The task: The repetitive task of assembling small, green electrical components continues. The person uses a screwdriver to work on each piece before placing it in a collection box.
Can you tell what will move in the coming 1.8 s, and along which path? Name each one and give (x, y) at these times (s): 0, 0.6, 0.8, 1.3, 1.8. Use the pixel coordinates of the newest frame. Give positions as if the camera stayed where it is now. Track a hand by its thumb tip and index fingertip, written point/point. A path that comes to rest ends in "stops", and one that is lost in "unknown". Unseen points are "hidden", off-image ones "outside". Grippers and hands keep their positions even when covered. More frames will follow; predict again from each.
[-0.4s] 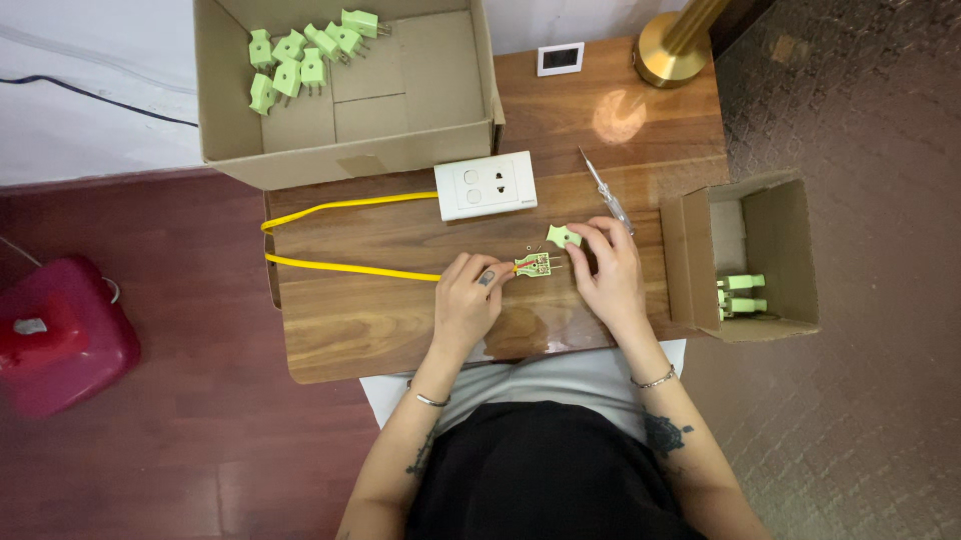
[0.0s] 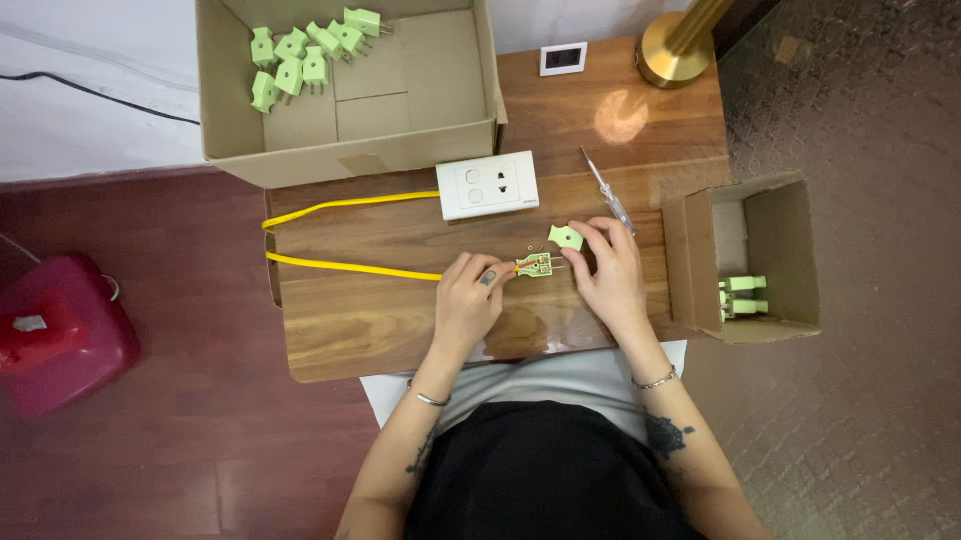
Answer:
green plug cover: (565, 237) (537, 265) (535, 267) (534, 265) (536, 273)
left hand: (513, 270)/(511, 270) (512, 270)/(512, 270) (514, 270)/(512, 270) (513, 270)/(513, 271) (534, 282)/(532, 262)
right hand: (563, 249)/(571, 225) (541, 277)/(540, 252) (539, 277)/(538, 252) (537, 278)/(536, 251) (540, 282)/(540, 265)

